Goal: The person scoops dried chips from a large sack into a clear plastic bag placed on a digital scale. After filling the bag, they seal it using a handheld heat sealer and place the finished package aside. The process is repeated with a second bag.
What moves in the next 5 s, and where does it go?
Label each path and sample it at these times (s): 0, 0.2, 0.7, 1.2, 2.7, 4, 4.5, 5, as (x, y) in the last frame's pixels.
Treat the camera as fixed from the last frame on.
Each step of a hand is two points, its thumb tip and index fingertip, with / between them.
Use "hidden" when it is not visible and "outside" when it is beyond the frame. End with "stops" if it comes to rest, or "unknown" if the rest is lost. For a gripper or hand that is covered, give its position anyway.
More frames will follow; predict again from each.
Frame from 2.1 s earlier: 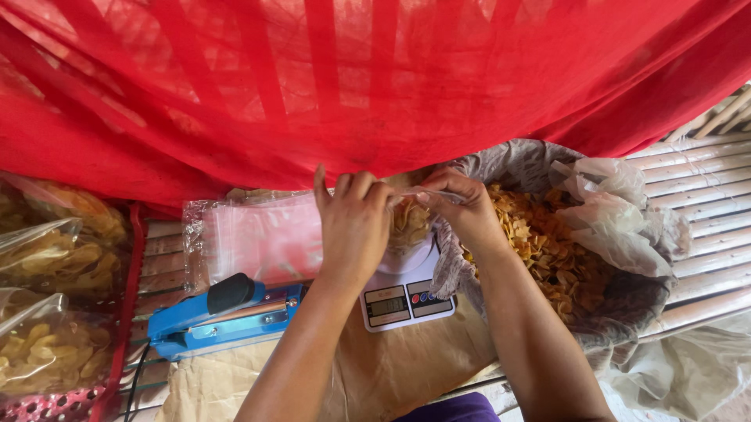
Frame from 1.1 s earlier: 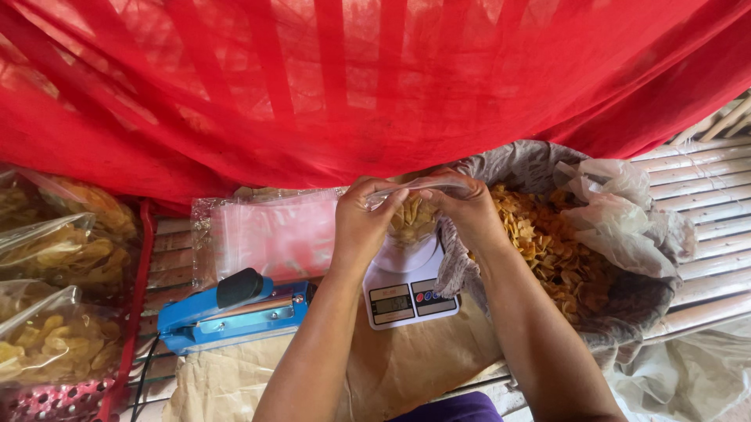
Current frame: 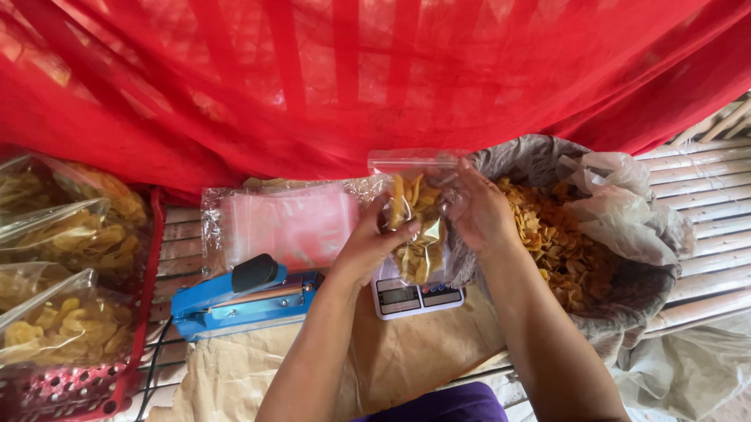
clear zip bag of chips: (414, 219) (405, 227) (399, 254) (395, 245) (409, 249) (402, 237) (403, 236) (395, 228)
left hand: (417, 224)/(403, 192) (388, 225)/(390, 208) (373, 236)/(387, 222) (360, 240)/(380, 227) (370, 252)/(386, 241) (399, 244)/(385, 219) (401, 255)/(397, 235) (419, 273)/(385, 227)
right hand: (461, 163)/(441, 161) (437, 216)/(428, 200) (424, 236)/(417, 212) (410, 258)/(413, 225) (408, 240)/(423, 237) (417, 243)/(432, 214) (412, 219)/(415, 213) (411, 233)/(417, 205)

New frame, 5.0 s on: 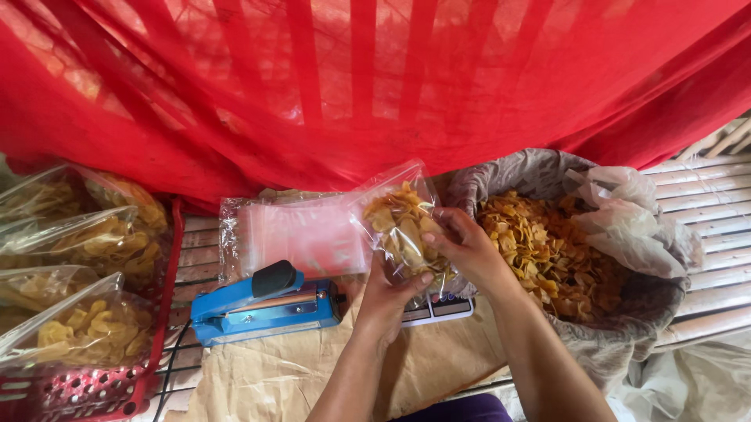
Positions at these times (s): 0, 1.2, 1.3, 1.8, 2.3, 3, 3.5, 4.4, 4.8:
clear zip bag of chips: (405, 233) (405, 225) (432, 218) (415, 264) (414, 267) (367, 354) (348, 362) (309, 378) (298, 376)
left hand: (430, 277)/(395, 232) (381, 252)/(387, 221) (397, 262)/(410, 228) (401, 252)/(403, 240) (419, 283)/(398, 246) (334, 312)/(351, 305) (301, 308)/(319, 306) (289, 340)/(308, 343) (281, 335)/(299, 333)
right hand: (421, 238)/(426, 211) (393, 272)/(419, 210) (414, 253)/(419, 216) (440, 236)/(431, 232) (433, 239)/(426, 238) (381, 269)/(374, 275) (353, 301)/(351, 301) (292, 296)/(274, 265) (291, 304)/(275, 279)

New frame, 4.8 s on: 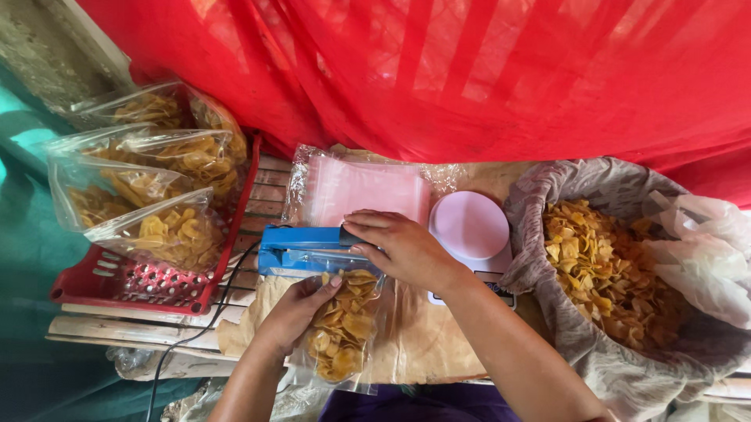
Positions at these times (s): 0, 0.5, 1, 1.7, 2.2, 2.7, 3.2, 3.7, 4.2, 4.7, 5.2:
clear zip bag of chips: (343, 320) (344, 321) (344, 320) (346, 321) (348, 320) (347, 318) (348, 319) (362, 318) (363, 336) (369, 308) (367, 310)
left hand: (337, 279)/(350, 283) (337, 280)/(347, 285) (338, 281)/(347, 285) (337, 286)/(343, 283) (335, 296)/(341, 289) (340, 293)/(344, 285) (341, 293)/(345, 288) (353, 296)/(359, 285) (373, 295)/(402, 318) (358, 316)/(349, 292) (357, 317)/(352, 295)
right hand: (358, 252)/(347, 226) (366, 254)/(347, 233) (365, 252)/(350, 232) (364, 251)/(352, 231) (364, 250)/(352, 229) (363, 250)/(353, 229) (361, 250)/(348, 229) (385, 227)/(367, 195) (393, 284)/(388, 280) (379, 221)/(372, 212) (368, 237)/(344, 218)

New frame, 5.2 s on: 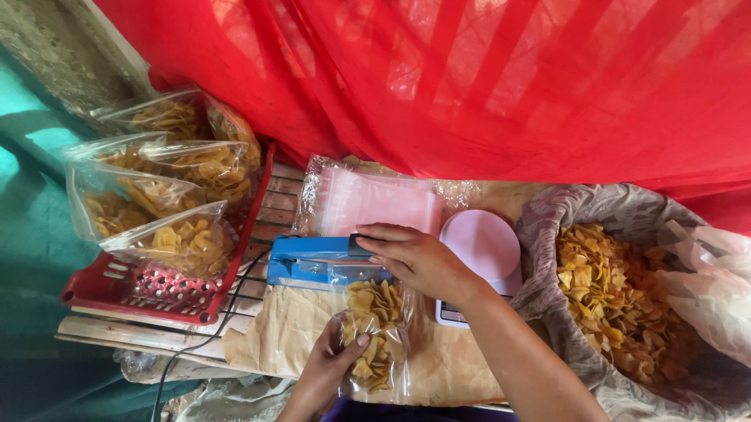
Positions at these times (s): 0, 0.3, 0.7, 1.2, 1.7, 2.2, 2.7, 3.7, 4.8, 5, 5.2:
clear zip bag of chips: (374, 328) (376, 328) (369, 320) (368, 320) (367, 320) (364, 321) (366, 318) (363, 320) (383, 335) (385, 343) (311, 319)
left hand: (364, 337)/(359, 311) (363, 337)/(360, 312) (359, 326)/(356, 303) (358, 328)/(356, 303) (356, 326)/(354, 304) (354, 315)/(353, 297) (354, 315)/(357, 299) (355, 314)/(360, 299) (374, 341)/(381, 317) (382, 369)/(385, 319) (317, 339)/(301, 308)
right hand: (380, 261)/(356, 241) (384, 261)/(362, 243) (383, 254)/(362, 235) (384, 254)/(361, 235) (382, 255)/(364, 236) (379, 257)/(367, 238) (379, 257)/(366, 237) (377, 257)/(364, 238) (393, 269)/(395, 258) (403, 296)/(397, 289) (426, 263)/(421, 236)

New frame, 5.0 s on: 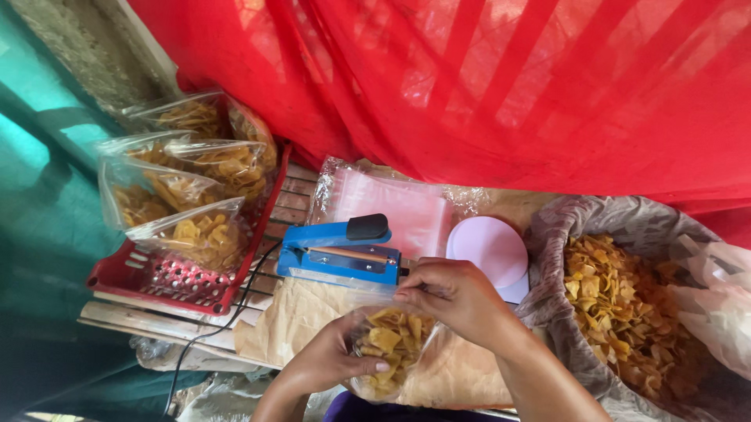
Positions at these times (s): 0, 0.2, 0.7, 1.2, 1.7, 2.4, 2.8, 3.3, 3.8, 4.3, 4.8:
clear zip bag of chips: (391, 340) (321, 312) (112, 236) (122, 229) (123, 231) (129, 242) stops
empty clear zip bag: hidden hidden hidden hidden hidden (396, 214) (395, 211) (396, 213) (398, 209) (401, 207) (502, 198)
left hand: (387, 367)/(391, 319) (325, 334)/(311, 303) (150, 253)/(97, 254) (173, 253)/(110, 254) (166, 242)/(125, 236) (160, 265)/(92, 254) (119, 278)/(63, 271) (427, 292)/(424, 271) (444, 231)/(433, 226) (454, 225)/(451, 217) (456, 190)/(445, 172)
right hand: (410, 296)/(405, 289) (434, 264)/(430, 238) (465, 232)/(461, 218) (459, 231)/(457, 221) (452, 236)/(448, 226) (434, 222)/(459, 203) (424, 224)/(454, 199) (439, 215)/(452, 189) (457, 213)/(455, 197) (456, 207)/(457, 200) (548, 188)/(539, 177)

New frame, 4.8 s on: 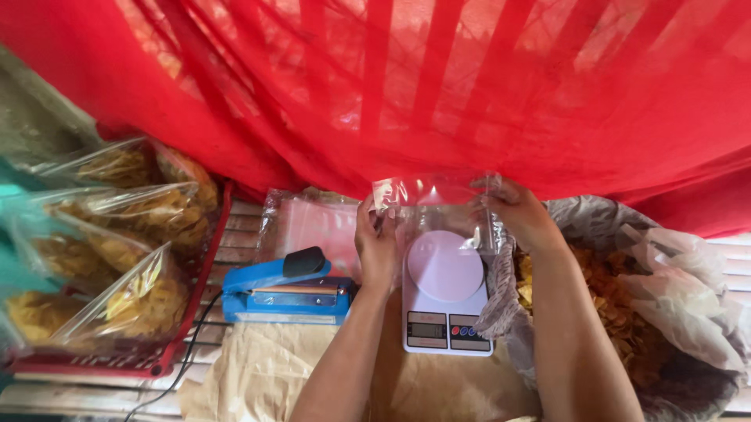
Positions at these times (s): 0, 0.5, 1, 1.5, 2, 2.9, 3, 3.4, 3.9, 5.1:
empty clear zip bag: (439, 215) (432, 203) (438, 197) (417, 206) (413, 206) (415, 205) (411, 201) (434, 196) (426, 205) (413, 203)
left hand: (392, 212)/(380, 195) (379, 211)/(391, 208) (406, 217)/(395, 211) (409, 222)/(405, 214) (412, 226)/(403, 214) (415, 235)/(420, 225) (412, 232)/(418, 214) (398, 215)/(393, 210) (380, 216)/(375, 209) (406, 219)/(408, 223)
right hand: (483, 199)/(474, 189) (474, 193)/(476, 184) (479, 200)/(490, 179) (414, 236)/(416, 201) (411, 239)/(414, 202) (434, 221)/(428, 198) (430, 223)/(425, 200) (480, 206)/(498, 179) (464, 205)/(469, 193) (408, 242)/(409, 211)

